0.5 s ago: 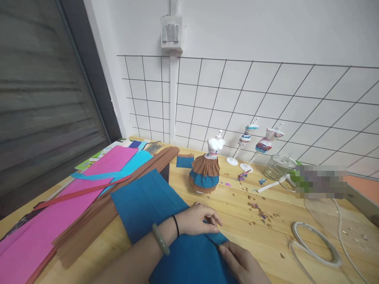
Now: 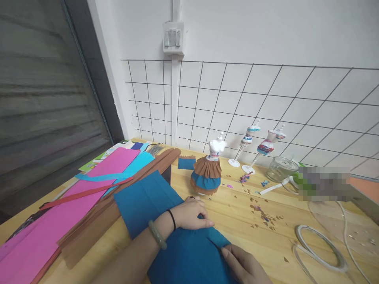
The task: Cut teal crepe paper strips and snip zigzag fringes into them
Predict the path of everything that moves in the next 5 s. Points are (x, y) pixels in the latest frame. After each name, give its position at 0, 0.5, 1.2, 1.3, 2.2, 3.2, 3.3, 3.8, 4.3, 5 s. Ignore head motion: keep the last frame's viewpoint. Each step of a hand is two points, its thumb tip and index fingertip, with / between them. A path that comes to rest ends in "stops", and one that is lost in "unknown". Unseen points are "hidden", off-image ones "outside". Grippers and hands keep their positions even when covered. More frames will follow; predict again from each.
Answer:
small dark thread snips: (218, 248) (214, 243) (212, 240) (212, 240) (209, 238) (208, 237) (207, 236) (207, 235) (202, 231) (200, 229)
left hand: (213, 227)/(206, 227) (212, 226)/(205, 226) (212, 225)/(205, 225) (212, 225)/(205, 225) (212, 224)/(206, 225) (202, 219)/(197, 214) stops
right hand: (221, 247)/(229, 267) (217, 243)/(224, 263) (214, 240)/(221, 260) (214, 240)/(221, 259) (211, 237)/(218, 257) (210, 237)/(216, 255) (209, 236)/(214, 254) (209, 236)/(215, 253) (204, 231)/(207, 248) (201, 228)/(205, 246)

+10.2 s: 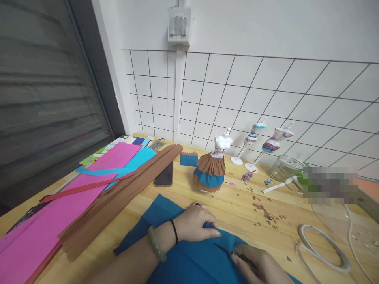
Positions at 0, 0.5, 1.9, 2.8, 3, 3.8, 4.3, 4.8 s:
large teal crepe paper sheet: (189, 254) (188, 255) (183, 249) (181, 249) (180, 249) (180, 245) stops
small dark thread snips: hidden (224, 250) hidden (211, 240) (210, 240) (208, 239) (205, 236) (205, 235)
narrow teal crepe paper strip: (229, 241) (228, 241) (221, 235) (216, 232) (215, 231) (212, 231) stops
left hand: (221, 237)/(217, 233) (221, 238)/(217, 232) (207, 229)/(204, 225) (206, 228)/(204, 223) (206, 228)/(204, 223) (200, 221)/(200, 219) stops

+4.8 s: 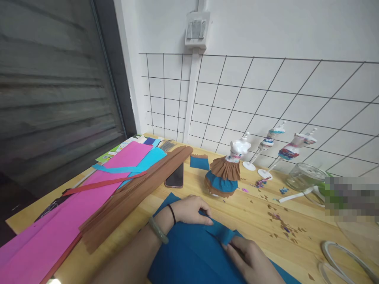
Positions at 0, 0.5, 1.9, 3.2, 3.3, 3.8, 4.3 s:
large teal crepe paper sheet: (191, 248) (190, 248) (189, 247) (187, 247) (187, 247) (185, 245) (183, 243)
small dark thread snips: (218, 241) (213, 235) (210, 232) (204, 228) (203, 227) (204, 226) (200, 224)
narrow teal crepe paper strip: (226, 234) (224, 230) (221, 226) (217, 221) (216, 221) (217, 216) (218, 214)
left hand: (212, 226)/(211, 221) (212, 225)/(211, 221) (208, 221)/(205, 217) (204, 217)/(202, 215) (204, 217)/(202, 214) (200, 213)/(197, 210) (196, 210)/(194, 207)
right hand: (223, 243)/(229, 261) (217, 240)/(220, 256) (214, 236)/(216, 251) (208, 231)/(211, 246) (207, 230)/(210, 246) (207, 229)/(207, 244) (203, 227)/(203, 241)

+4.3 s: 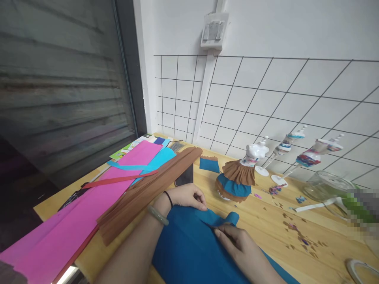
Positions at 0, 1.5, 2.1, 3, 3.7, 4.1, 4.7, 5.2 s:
large teal crepe paper sheet: (194, 245) (192, 244) (189, 245) (188, 243) (188, 241) stops
small dark thread snips: (211, 226) (205, 221) (203, 219) (201, 215) (200, 213) (196, 211) (194, 209) (192, 207)
narrow teal crepe paper strip: (231, 219) (225, 205) (225, 206) (224, 205) stops
left hand: (208, 212)/(205, 209) (209, 211)/(206, 208) (204, 210)/(202, 205) (199, 204)/(196, 201) stops
right hand: (216, 231)/(214, 244) (209, 222)/(206, 234) (206, 219)/(205, 233) (203, 217)/(200, 226) (202, 215)/(197, 221) (198, 212)/(193, 218) (196, 211)/(192, 217) (194, 209)/(190, 215)

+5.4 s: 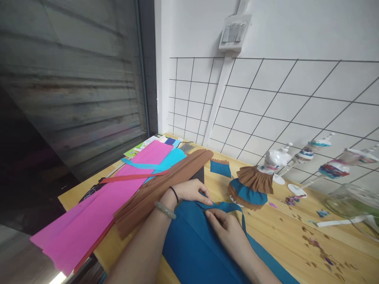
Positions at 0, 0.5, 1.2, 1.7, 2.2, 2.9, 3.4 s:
small dark thread snips: (204, 209) (204, 209) (202, 208) (203, 208) (197, 204) stops
left hand: (213, 207)/(211, 203) (208, 201)/(210, 193) (208, 200)/(212, 192) stops
right hand: (207, 213)/(201, 216) (206, 211)/(201, 214) (204, 209)/(199, 219) (206, 210)/(200, 214) (200, 206)/(194, 211) (199, 206)/(192, 207) (201, 209)/(194, 211)

